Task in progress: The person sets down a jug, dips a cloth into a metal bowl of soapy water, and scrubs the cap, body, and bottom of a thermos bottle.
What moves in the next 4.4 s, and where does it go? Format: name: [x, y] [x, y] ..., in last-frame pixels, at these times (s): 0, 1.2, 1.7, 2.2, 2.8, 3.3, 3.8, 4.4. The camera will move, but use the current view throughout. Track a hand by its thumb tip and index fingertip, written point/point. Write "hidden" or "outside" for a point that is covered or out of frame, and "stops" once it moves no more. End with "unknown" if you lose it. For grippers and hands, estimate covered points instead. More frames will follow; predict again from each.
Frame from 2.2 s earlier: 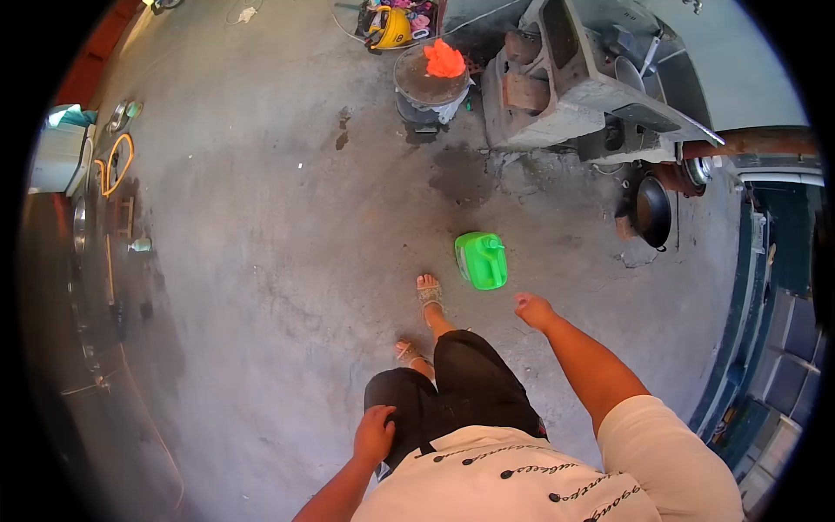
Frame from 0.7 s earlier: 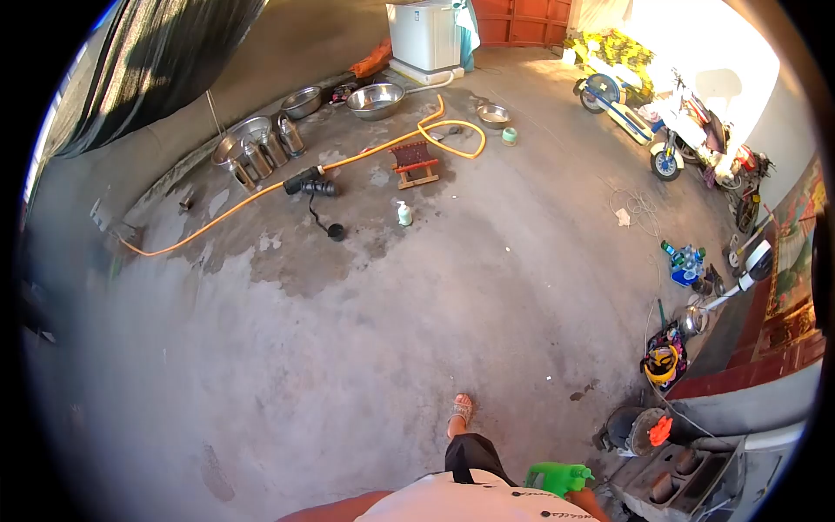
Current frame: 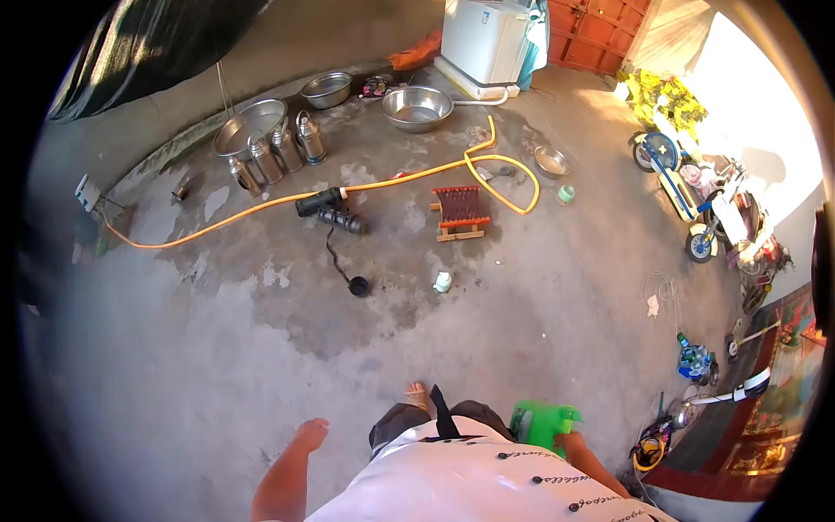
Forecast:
green plastic detergent jug: [544, 425] [465, 162] [430, 116] [411, 101] [368, 112] stops
left hand: [326, 426]/[326, 422] [327, 138]/[328, 142] [325, 146]/[326, 151] [353, 103]/[355, 106] [354, 114]/[354, 116] [349, 115]/[350, 116] [351, 112]/[349, 114] [347, 121]/[345, 123]
right hand: [553, 435]/[553, 434] [475, 159]/[477, 162] [437, 113]/[442, 116] [411, 96]/[418, 99] [369, 106]/[374, 109] [364, 105]/[368, 109] [392, 120]/[393, 127] [385, 105]/[384, 110]

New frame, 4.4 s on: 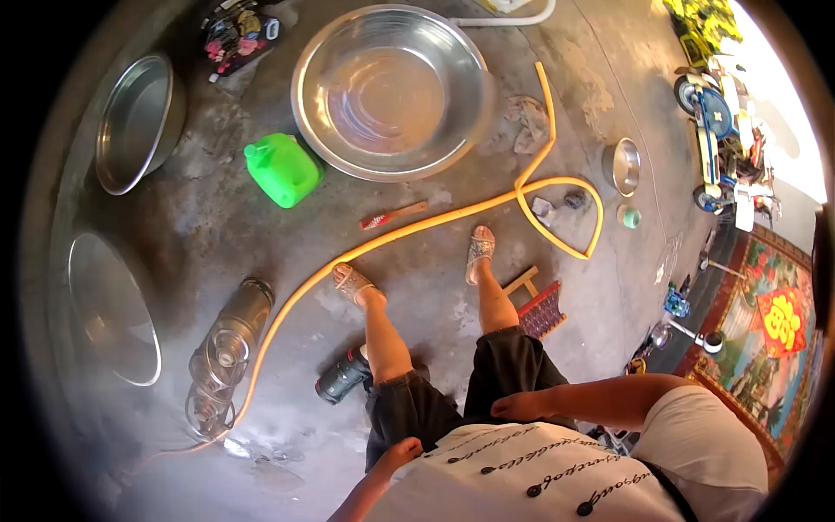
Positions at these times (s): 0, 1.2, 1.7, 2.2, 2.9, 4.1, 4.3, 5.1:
small metal bowl: [622, 167] [622, 167] [622, 167] [622, 167] [615, 170] [440, 213] [379, 246] [302, 277]
wooden folding stool with red seat: [536, 305] [511, 297] hidden hidden hidden hidden hidden hidden
left hand: [424, 448]/[424, 452] [392, 281]/[398, 278] unknown
right hand: [494, 416]/[493, 419] [517, 320]/[515, 316] unknown

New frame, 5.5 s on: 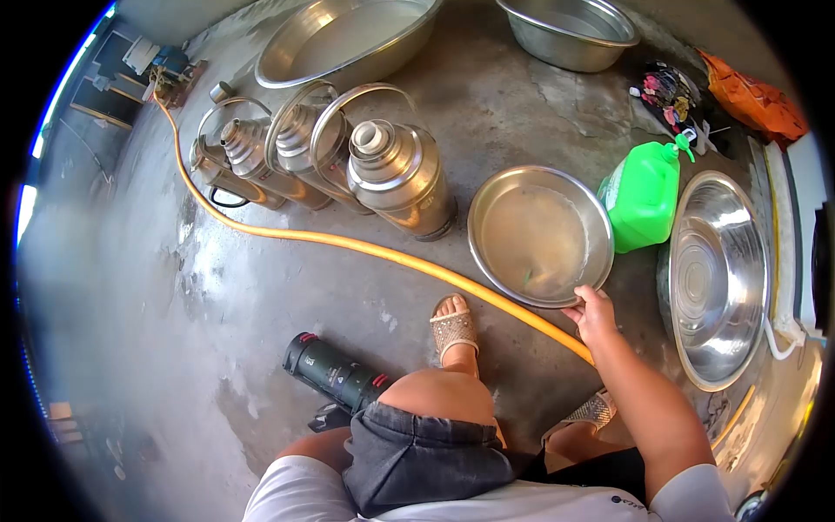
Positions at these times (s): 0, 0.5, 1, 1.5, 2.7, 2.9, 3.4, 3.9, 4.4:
small metal bowl: [540, 236] [533, 204] [535, 195] [533, 189] stops
dark thermos with white and red cap: [337, 373] [337, 373] [337, 373] [337, 373] [383, 246] [386, 235] [390, 254] [383, 240] [433, 263]
left hand: [411, 403]/[412, 391] [396, 394]/[398, 375] [432, 404]/[433, 377] [375, 410]/[385, 384] [415, 289]/[428, 250] [425, 266]/[437, 225] [408, 235]/[412, 188] [360, 214]/[357, 162] [389, 270]/[393, 184]
right hand: [576, 284]/[574, 281] [567, 249]/[565, 245] [576, 240]/[572, 242] [594, 312]/[588, 307] [704, 460]/[703, 453] [660, 498]/[660, 495] [612, 512]/[616, 506] [604, 504]/[602, 504] [664, 466]/[668, 459]

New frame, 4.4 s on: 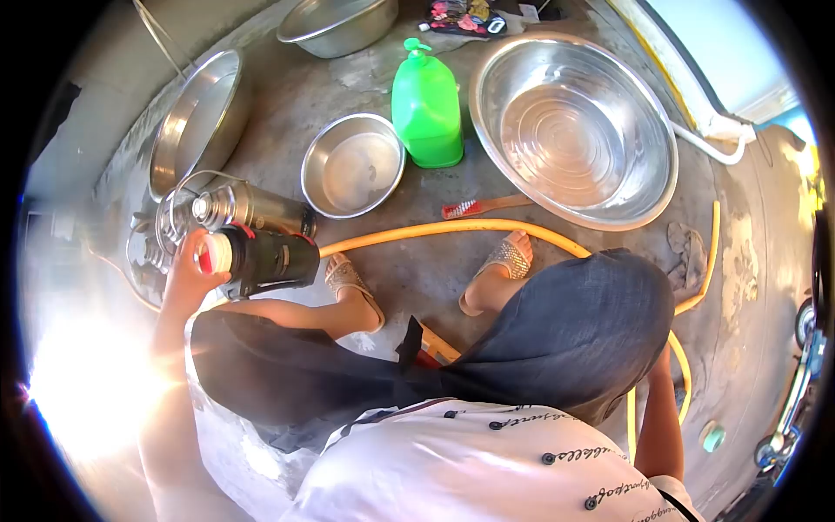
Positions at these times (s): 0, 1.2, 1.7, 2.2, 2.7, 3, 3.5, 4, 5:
dark thermos with white and red cap: [258, 258] [299, 240] [301, 239] [292, 231] [295, 229] [302, 224] [310, 225] [306, 223] [306, 217]
silver-gray scrubbing cloth: hidden [358, 158] [369, 198] [345, 163] [275, 212] [286, 201] [283, 210] [287, 202] [297, 192]
left hand: [222, 274]/[203, 229] [266, 253]/[262, 211] [274, 250]/[266, 204] [276, 247]/[252, 209] [285, 243]/[261, 213] [294, 243]/[271, 210] [302, 245]/[284, 208] [297, 243]/[280, 210] [307, 229]/[288, 201]
right hand: [646, 330]/[647, 321] [348, 151]/[351, 145] [369, 189]/[369, 190] [335, 148]/[335, 147] [270, 213]/[266, 205] [277, 211]/[270, 204] [273, 220]/[278, 207] [275, 224]/[277, 214] [290, 203]/[281, 190]

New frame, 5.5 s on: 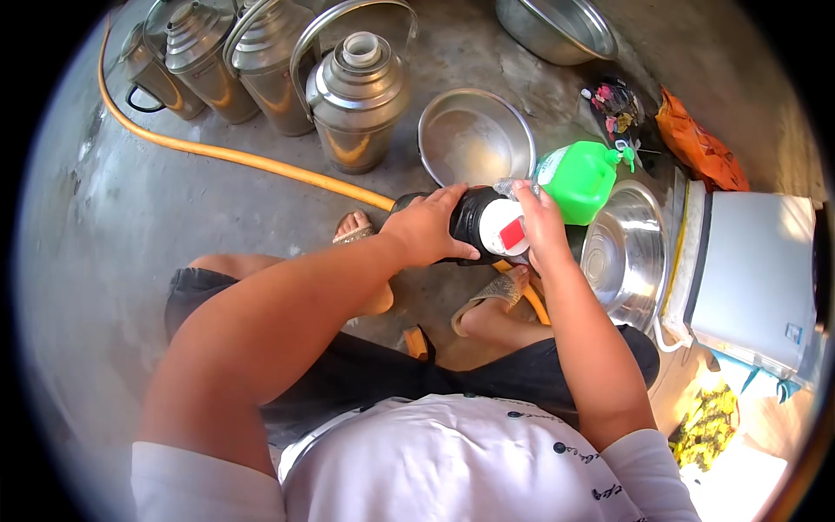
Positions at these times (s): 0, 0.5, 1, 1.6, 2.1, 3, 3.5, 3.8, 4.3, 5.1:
dark thermos with white and red cap: [475, 224] [482, 216] [469, 241] [473, 241] [473, 229] [479, 217] [481, 210] [478, 207] [478, 218] [477, 214]
silver-gray scrubbing cloth: [518, 189] [510, 182] [497, 203] [505, 206] [509, 203] [448, 196] [458, 178] [462, 171] [449, 194] [448, 187]
left hand: [472, 254]/[459, 181] [476, 237]/[458, 176] [454, 267]/[464, 200] [455, 263]/[462, 205] [450, 243]/[456, 189] [459, 234]/[446, 198] [437, 211]/[440, 182] stops
right hand: [508, 185]/[502, 185] [508, 174]/[503, 178] [478, 211]/[480, 202] [478, 212]/[486, 189] [510, 204]/[500, 188] [460, 194]/[444, 184] [468, 184]/[457, 166] [472, 183]/[455, 167] [465, 204]/[443, 166] [460, 202]/[442, 167]

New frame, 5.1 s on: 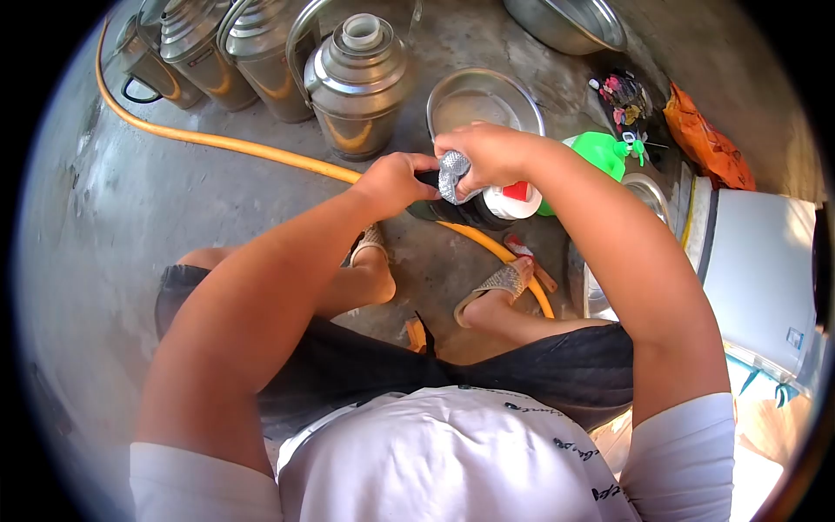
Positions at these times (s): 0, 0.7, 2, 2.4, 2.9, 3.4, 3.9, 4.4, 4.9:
dark thermos with white and red cap: [483, 205] [464, 170] [481, 174] [490, 188] [491, 193] [494, 189] stops
silver-gray scrubbing cloth: [453, 176] [514, 182] [511, 189] [518, 196] [529, 163] [540, 181] [531, 194] stops
left hand: [436, 197]/[442, 169] [431, 175]/[428, 136] [474, 216]/[458, 141] [484, 231]/[460, 157] [485, 231]/[469, 153] [484, 226]/[470, 148] [485, 224]/[474, 148] stops
right hand: [465, 192]/[447, 155] [511, 169]/[521, 156] [511, 177]/[523, 145] [520, 198]/[529, 159] [527, 168]/[527, 150] [546, 177]/[545, 157] [540, 192]/[525, 176] [546, 209]/[524, 182] [543, 212]/[525, 182]

